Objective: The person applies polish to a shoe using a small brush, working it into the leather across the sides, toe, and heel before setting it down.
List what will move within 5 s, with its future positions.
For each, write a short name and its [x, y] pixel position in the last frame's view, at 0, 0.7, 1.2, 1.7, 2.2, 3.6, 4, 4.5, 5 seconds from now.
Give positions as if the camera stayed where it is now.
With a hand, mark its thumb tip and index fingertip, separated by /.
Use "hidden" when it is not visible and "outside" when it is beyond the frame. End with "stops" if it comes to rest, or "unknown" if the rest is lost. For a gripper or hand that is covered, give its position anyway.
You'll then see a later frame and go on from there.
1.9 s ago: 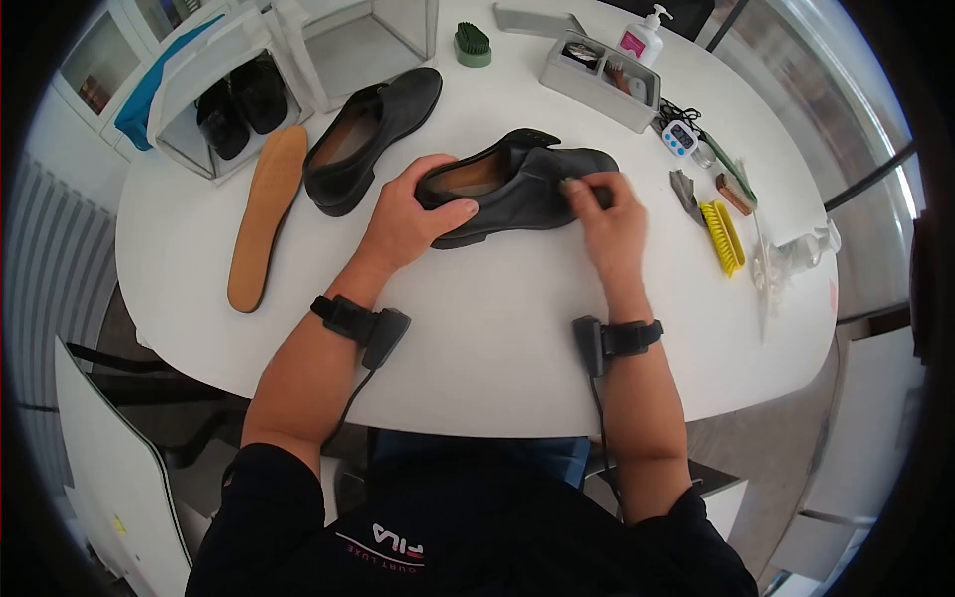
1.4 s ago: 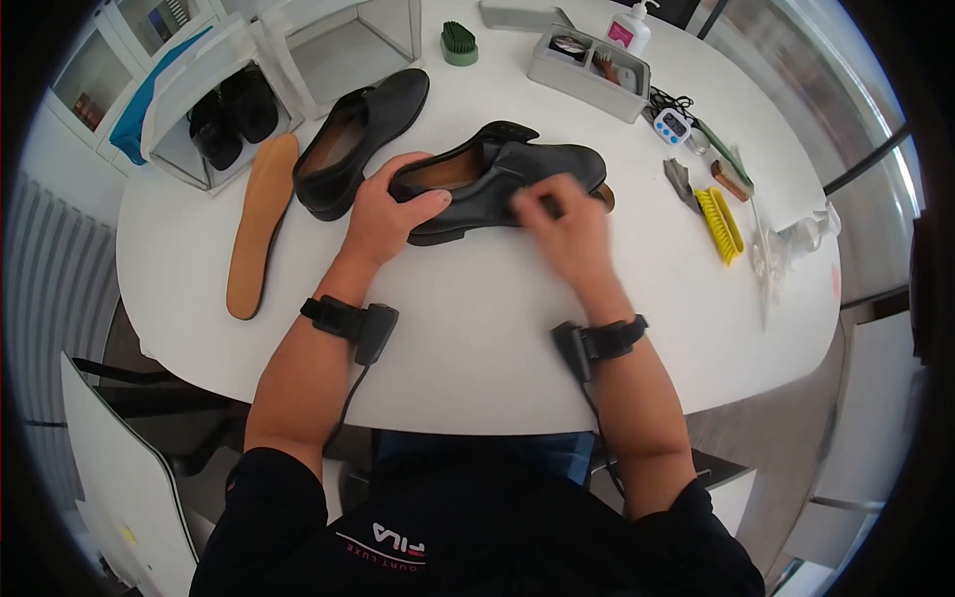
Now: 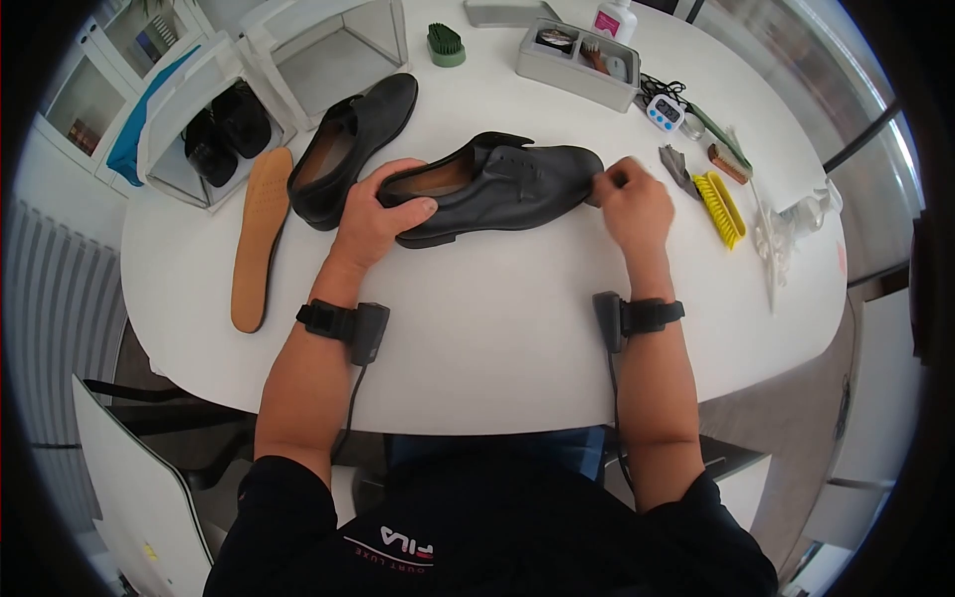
black leather shoe: [489, 188] [511, 193] [481, 192] [492, 177] [487, 172] [493, 178] [516, 173] stops
small dark-handled polish brush: [610, 181] [573, 195] [553, 179] [537, 196] [500, 221] [541, 182] [494, 214] [530, 187] [545, 174]
left hand: [431, 205]/[423, 169] [483, 232]/[462, 173] [473, 267]/[444, 182] [440, 268]/[430, 191] [426, 262]/[425, 204] [433, 262]/[427, 198] [456, 257]/[455, 195] [467, 250]/[453, 181] [474, 248]/[459, 176]
right hand: [597, 176]/[608, 181] [553, 195]/[565, 191] [532, 184]/[546, 174] [514, 201]/[526, 192] [478, 223]/[493, 208] [524, 185]/[539, 173] [482, 216]/[495, 201] [517, 183]/[532, 175] [526, 181]/[542, 171]

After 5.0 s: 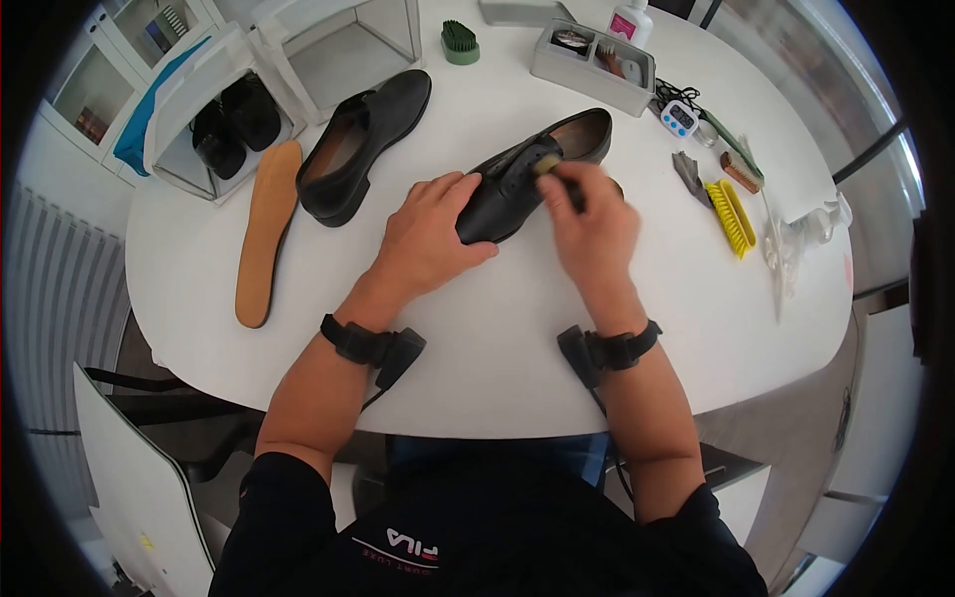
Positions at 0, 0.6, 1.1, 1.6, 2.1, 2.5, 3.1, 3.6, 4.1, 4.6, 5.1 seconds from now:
black leather shoe: [530, 170] [526, 170] [530, 166] [535, 166] [536, 165] [524, 157] [512, 170] [484, 215] [484, 218] [482, 215] [485, 227]
small dark-handled polish brush: [561, 178] [543, 185] [540, 199] [498, 233] [496, 230] [661, 169] [631, 177] [539, 216] [567, 194] [530, 229] [555, 209]
left hand: [486, 249]/[473, 176] [474, 260]/[473, 169] [478, 252]/[464, 172] [481, 246]/[469, 170] [472, 242]/[467, 171] [426, 190]/[413, 151] [448, 177]/[427, 153] [453, 206]/[470, 173] [444, 198]/[465, 179] [439, 196]/[459, 181] [441, 212]/[464, 195]
right hand: [541, 184]/[558, 175] [530, 187]/[545, 179] [521, 201]/[535, 195] [484, 235]/[495, 227] [484, 238]/[495, 223] [656, 154]/[658, 164] [608, 168]/[609, 171] [521, 215]/[533, 206] [546, 198]/[557, 192] [507, 240]/[516, 229] [533, 210]/[542, 201]

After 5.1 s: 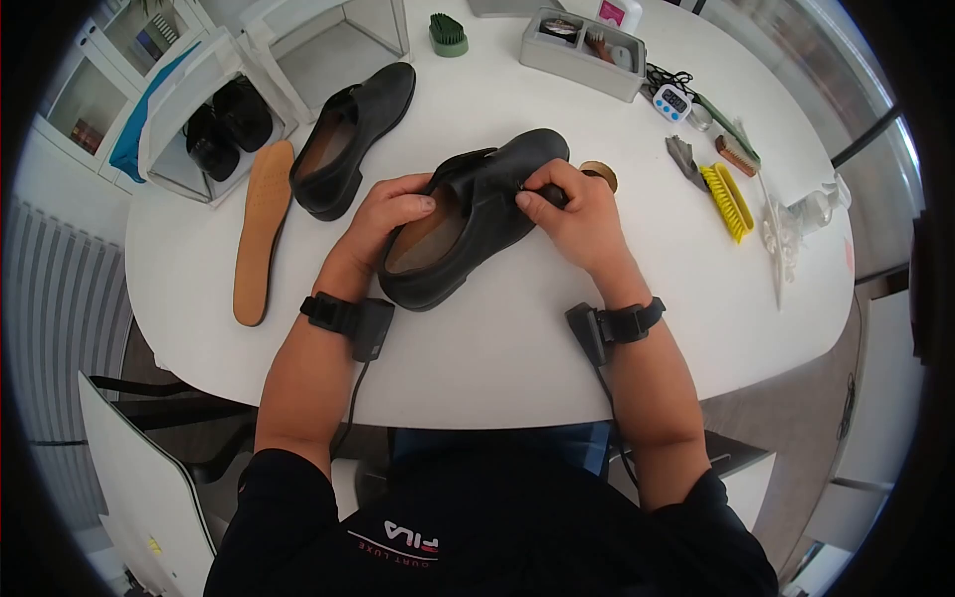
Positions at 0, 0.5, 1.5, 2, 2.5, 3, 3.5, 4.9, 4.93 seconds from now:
black leather shoe: [475, 216] [476, 219] [471, 221] [476, 217] [468, 216] [464, 187] [465, 187] [488, 163] [489, 163]
small dark-handled polish brush: [545, 196] [563, 170] [527, 200] [565, 181] [517, 200] [477, 248] [507, 190] [544, 175] [544, 179]
left hand: [428, 202]/[453, 185] [432, 204]/[456, 188] [437, 197]/[459, 185] [439, 193]/[458, 183] [439, 194]/[457, 183] [416, 172]/[426, 163] [421, 165]/[431, 156] [463, 247]/[458, 169] [461, 248]/[456, 169]
right hand: [521, 198]/[531, 188] [553, 164]/[565, 163] [504, 214]/[514, 204] [551, 179]/[566, 176] [497, 204]/[513, 194] [466, 249]/[478, 233] [480, 206]/[493, 192] [525, 178]/[540, 173] [521, 182]/[536, 176]

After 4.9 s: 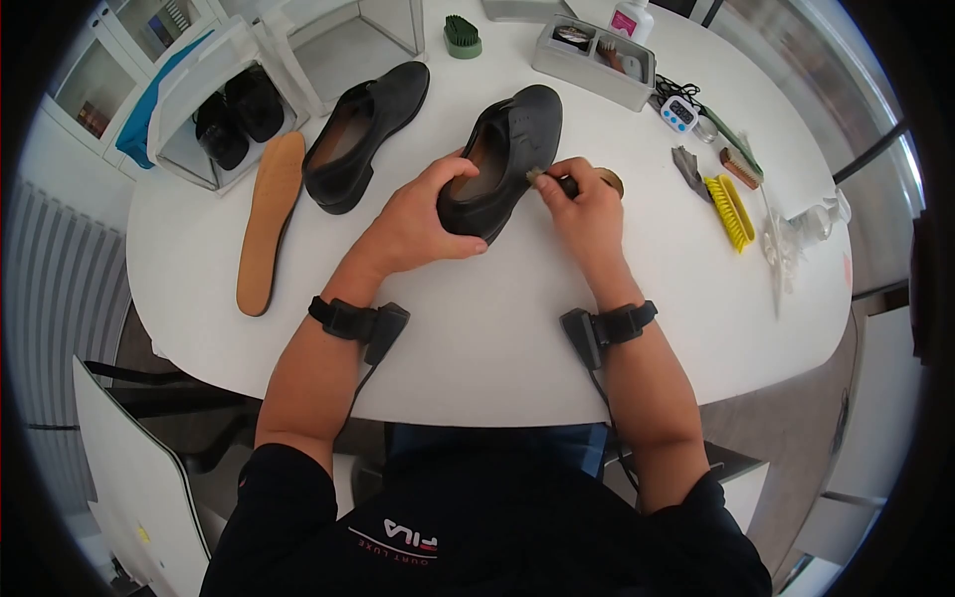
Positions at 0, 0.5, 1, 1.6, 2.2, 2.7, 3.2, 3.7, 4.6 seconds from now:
black leather shoe: [503, 164] [489, 164] [502, 176] [511, 180] [498, 172] [494, 178] [502, 182] [515, 192] [522, 191]
small dark-handled polish brush: [555, 182] [531, 190] [588, 173] [623, 168] [618, 172] [626, 173] [620, 170] [596, 171] [603, 169]
left hand: [472, 246]/[470, 169] [437, 223]/[446, 158] [443, 240]/[452, 157] [459, 208]/[450, 155] [439, 187]/[432, 148] [432, 197]/[428, 155] [446, 207]/[438, 158] [465, 222]/[460, 169] [477, 233]/[464, 165]
right hand: [533, 184]/[547, 179] [513, 195]/[528, 186] [582, 163]/[596, 165] [602, 160]/[614, 166] [610, 164]/[621, 169] [618, 160]/[626, 167] [612, 158]/[626, 164] [591, 163]/[603, 164] [592, 160]/[600, 165]

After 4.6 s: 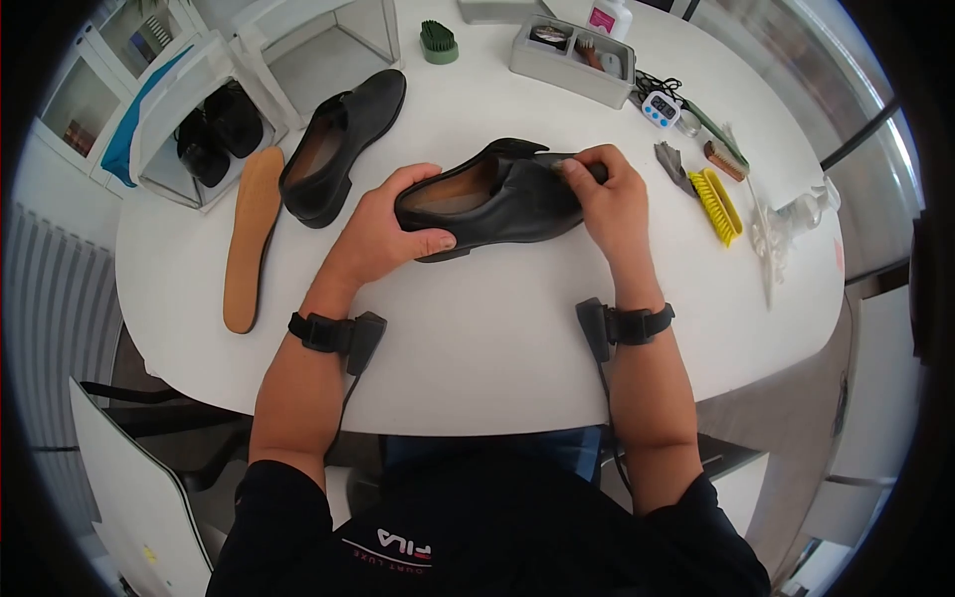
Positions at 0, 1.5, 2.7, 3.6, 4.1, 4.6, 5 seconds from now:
black leather shoe: [498, 197] [480, 207] [496, 171] stops
small dark-handled polish brush: [582, 170] [521, 224] [504, 206] [504, 193] [511, 186] [539, 176] [502, 202]
left hand: [455, 242]/[439, 173] [486, 240]/[457, 161] [442, 255]/[440, 177] [440, 263]/[438, 198] [436, 266]/[432, 202] stops
right hand: [570, 161]/[579, 166] [505, 227]/[508, 219] [480, 220]/[492, 202] [486, 214]/[499, 197] [502, 197]/[515, 183] [528, 179]/[542, 170] [486, 218]/[497, 204]

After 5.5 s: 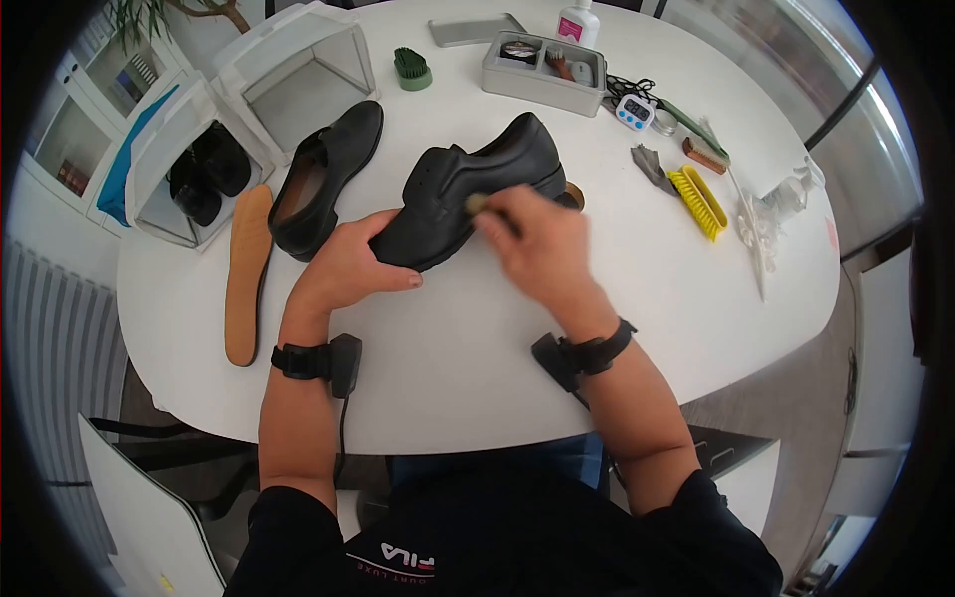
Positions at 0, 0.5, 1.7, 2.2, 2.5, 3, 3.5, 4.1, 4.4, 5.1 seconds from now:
small dark-handled polish brush: [494, 212] [578, 174] [521, 191] [451, 244] [462, 232] [476, 220] [470, 242] [526, 196] [511, 213] [547, 182]
left hand: [416, 284]/[412, 223] [414, 285]/[406, 222] [436, 265]/[407, 201] [442, 265]/[415, 195] [442, 276]/[420, 197] [445, 272]/[418, 190] [447, 275]/[419, 192] [444, 268]/[449, 246] [421, 218]/[420, 168] [442, 243]/[448, 223]
right hand: [482, 218]/[494, 208] [565, 160]/[574, 164] [503, 192]/[518, 186] [443, 247]/[454, 233] [447, 235]/[457, 224] [465, 221]/[477, 210] [456, 240]/[467, 228] [514, 196]/[530, 191] [498, 215]/[511, 207] [533, 183]/[546, 179]

